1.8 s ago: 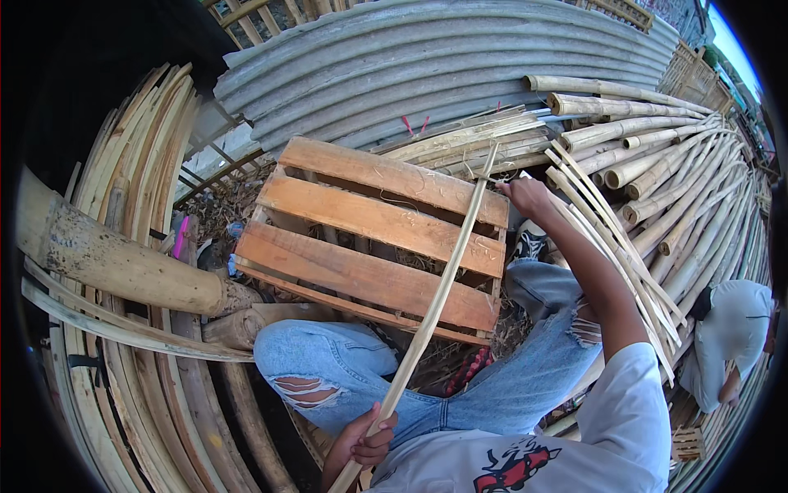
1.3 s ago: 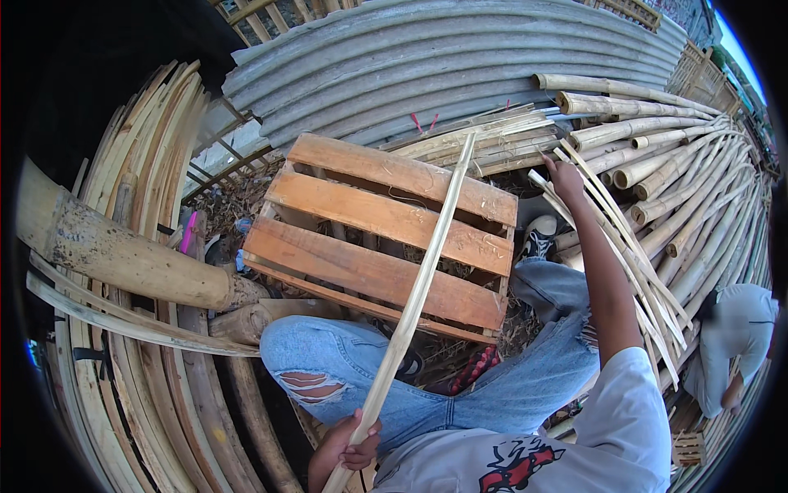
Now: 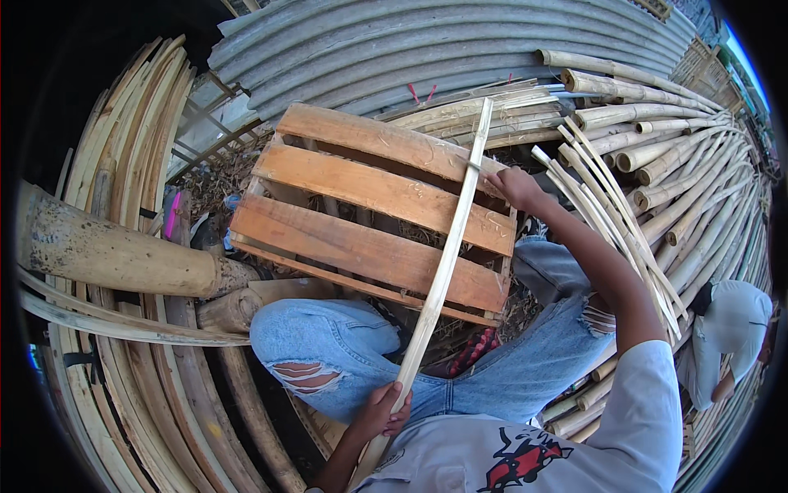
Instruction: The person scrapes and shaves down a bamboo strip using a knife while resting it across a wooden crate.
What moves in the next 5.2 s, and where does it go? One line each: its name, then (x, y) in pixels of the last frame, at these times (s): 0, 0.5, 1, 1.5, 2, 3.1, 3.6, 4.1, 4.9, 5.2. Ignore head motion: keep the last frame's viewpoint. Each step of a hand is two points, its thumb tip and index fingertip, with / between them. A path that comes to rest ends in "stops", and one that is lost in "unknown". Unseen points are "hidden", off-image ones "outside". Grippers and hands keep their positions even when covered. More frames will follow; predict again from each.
long pale bamboo strip: (440, 288) (441, 291) (437, 280) (437, 281) (429, 289) (400, 314) (416, 301) (436, 261) (458, 263) (459, 257)
knife with pink handle: (488, 175) (490, 177) (459, 236) (448, 272) (454, 249) (481, 168) (493, 160) (468, 196) (466, 283) (458, 311)
left hand: (399, 384)/(408, 405) (401, 376)/(410, 396) (422, 319)/(426, 342) (418, 328)/(423, 352) (399, 353)/(408, 377) (324, 425)/(339, 449) (357, 376)/(373, 403) (404, 293)/(437, 301) (439, 358)/(447, 361) (424, 355)/(442, 368)
right hand: (481, 184)/(501, 198) (492, 182)/(489, 174) (455, 258)/(475, 266) (455, 260)/(474, 268) (460, 242)/(477, 252) (477, 174)/(494, 192) (495, 160)/(503, 176) (446, 218)/(465, 219) (466, 296)/(486, 303) (463, 307)/(484, 306)

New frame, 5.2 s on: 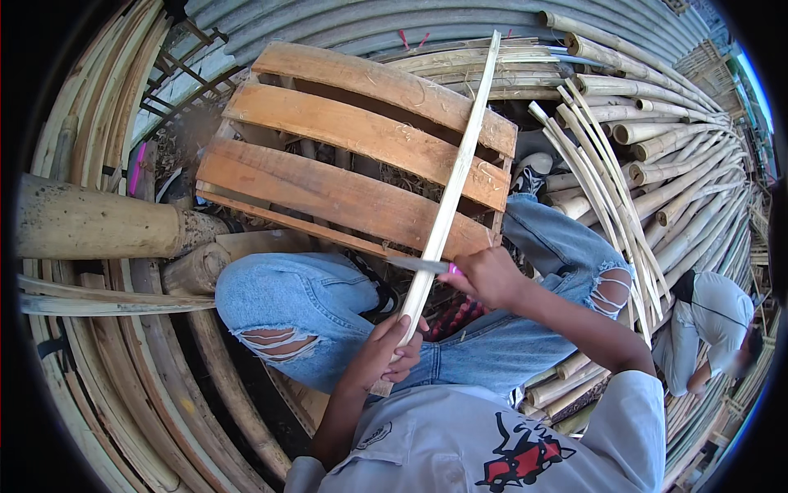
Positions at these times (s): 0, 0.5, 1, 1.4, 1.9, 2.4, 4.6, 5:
long pale bamboo strip: (448, 207) (455, 217) (445, 220) (444, 213) (452, 223) (442, 217) (431, 219) (436, 220)
knife with pink handle: (443, 267) (500, 145) (476, 154) (452, 195) (487, 163) (436, 236) (451, 212) (453, 213)
left hand: (407, 317)/(426, 331) (396, 330)/(419, 351) (397, 350)/(407, 365) (401, 348)/(394, 355) (397, 351)/(400, 366) (393, 351)/(387, 357) (350, 325)/(388, 328) (360, 308)/(404, 305)
right hand: (450, 263)/(472, 264) (490, 164)/(500, 175) (481, 171)/(497, 180) (453, 207)/(474, 219) (473, 185)/(494, 196) (445, 229)/(468, 230) (456, 217)/(467, 236) (452, 220)/(460, 252)

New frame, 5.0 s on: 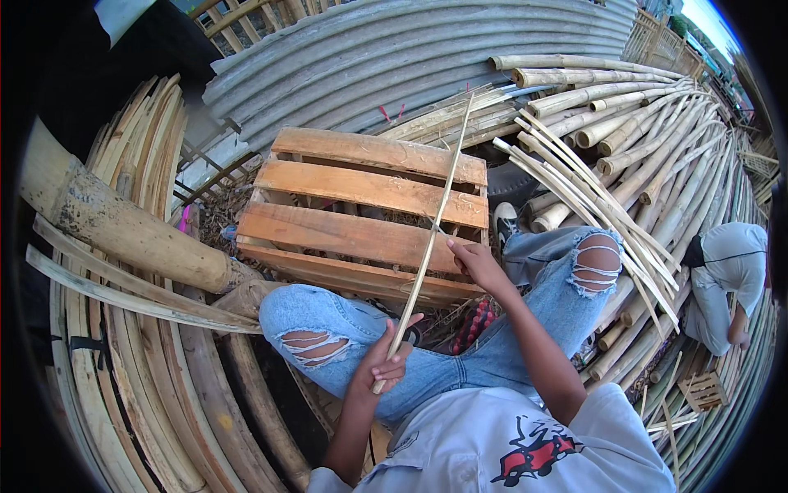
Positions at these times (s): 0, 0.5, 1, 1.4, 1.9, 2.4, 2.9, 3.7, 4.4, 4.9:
long pale bamboo strip: (432, 242) (437, 250) (418, 247) (433, 225) (426, 235) (421, 245) (422, 245) (424, 239) stops
knife with pink handle: (448, 239) (450, 236) (432, 224) (442, 240) (433, 263) (432, 272) (437, 229) (436, 238) (437, 226) (437, 227)
left hand: (383, 321)/(420, 318) (428, 364)/(428, 343) (405, 311)/(414, 302) (423, 290)/(422, 291) (424, 326)/(418, 322) (418, 352)/(414, 349) stops
right hand: (447, 244)/(462, 271) (431, 252)/(437, 257) (416, 239)/(413, 243) (434, 239)/(428, 255) (435, 270)/(445, 276) (435, 264)/(455, 268) (437, 247)/(457, 253) (433, 252)/(459, 258) (436, 244)/(459, 253) (434, 245)/(455, 254)

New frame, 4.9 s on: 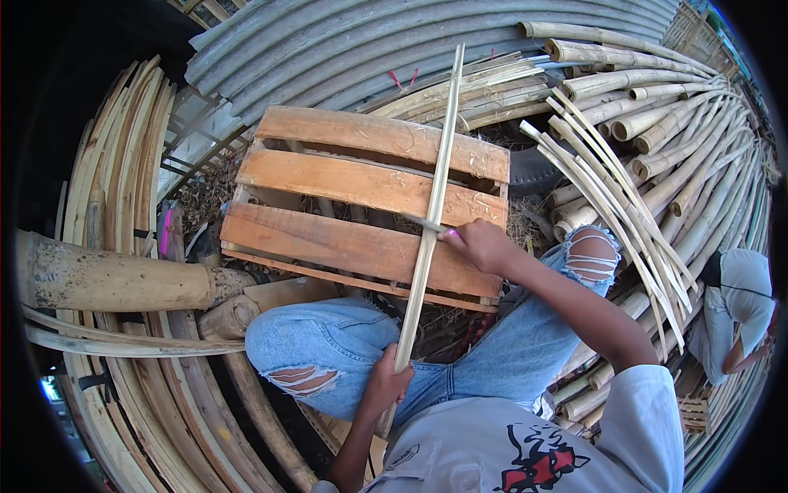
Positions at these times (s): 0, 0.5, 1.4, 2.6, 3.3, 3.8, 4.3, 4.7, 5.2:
long pale bamboo strip: (428, 240) (425, 250) (418, 253) (429, 258) stops
knife with pink handle: (443, 229) (439, 271) (434, 245) (462, 204) (446, 252) (445, 246) (463, 191) (439, 238) (447, 233)
left hand: (412, 367)/(408, 362) (409, 368)/(407, 362) (406, 378)/(402, 371) (411, 392)/(407, 387) (412, 381)/(400, 369) (417, 380)/(403, 368) (419, 383)/(406, 370) (412, 380)/(400, 371) (411, 381)/(402, 371)
right hand: (439, 253)/(463, 259) (447, 236)/(470, 244) (434, 247)/(460, 242) (458, 226)/(484, 227) (444, 262)/(471, 263) (440, 263)/(471, 258) (447, 223)/(478, 229) (429, 268)/(459, 267) (440, 259)/(468, 260)

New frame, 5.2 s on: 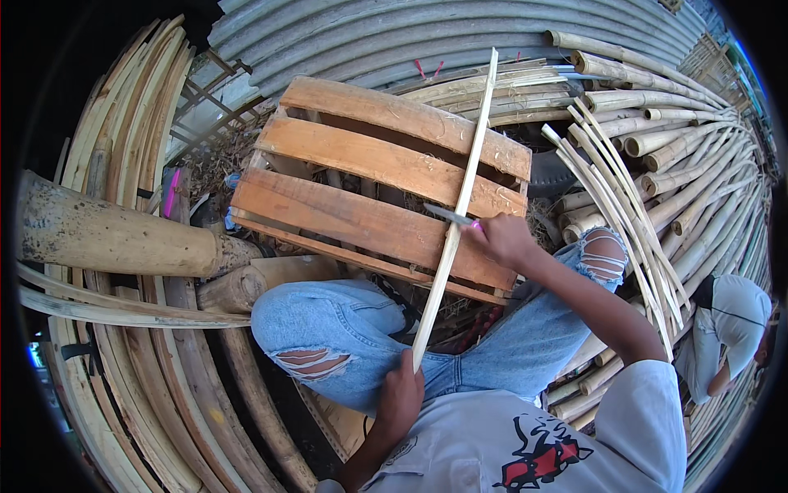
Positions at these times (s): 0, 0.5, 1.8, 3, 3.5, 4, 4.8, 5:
long pale bamboo strip: (451, 244) (448, 251) (436, 267) (437, 266) (448, 254) (440, 258) (445, 262) (437, 258)
knife with pink handle: (468, 222) (469, 214) (527, 139) (483, 143) (481, 155) (474, 169) (508, 139) (488, 176)
left hand: (419, 369)/(410, 357) (414, 380)/(402, 368) (389, 424)/(377, 415) (445, 309)/(407, 292) (448, 311)/(430, 310) (430, 328)/(413, 315) (449, 303)/(436, 299) (453, 268)/(443, 268)
right hand: (460, 247)/(484, 251) (471, 211)/(495, 222) (520, 143)/(536, 153) (482, 147)/(503, 163) (480, 160)/(502, 172) (479, 168)/(501, 177) (493, 149)/(500, 161) (473, 193)/(471, 199)

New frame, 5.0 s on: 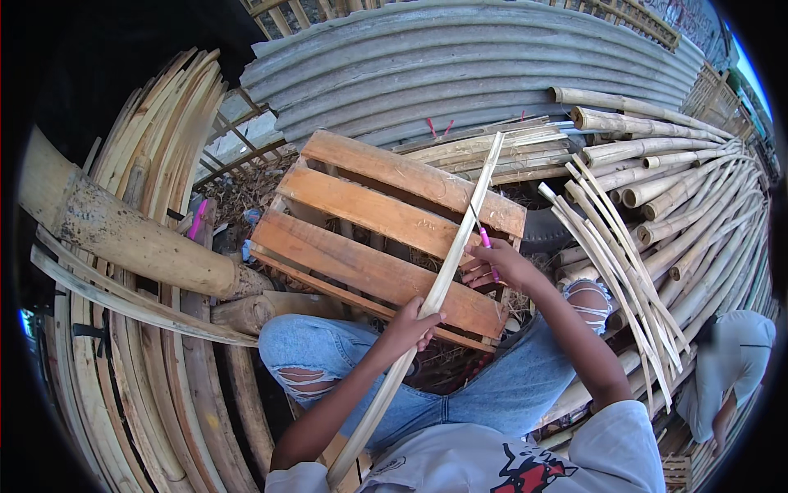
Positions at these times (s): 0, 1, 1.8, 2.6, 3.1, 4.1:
long pale bamboo strip: (431, 304) (447, 287) (456, 283) (423, 312) (422, 314) (459, 296)
knife with pink handle: (483, 232) (479, 256) (443, 334) (487, 241) (519, 211) (471, 256)
left hand: (445, 314)/(436, 314) (417, 405)/(410, 395) (414, 390)/(408, 389) (374, 420)/(370, 417) (339, 443)/(339, 436) (427, 411)/(421, 395)
right hand: (467, 247)/(467, 253) (477, 257)/(476, 276) (450, 335)/(465, 334) (486, 246)/(488, 247) (516, 221)/(518, 211) (472, 261)/(476, 285)

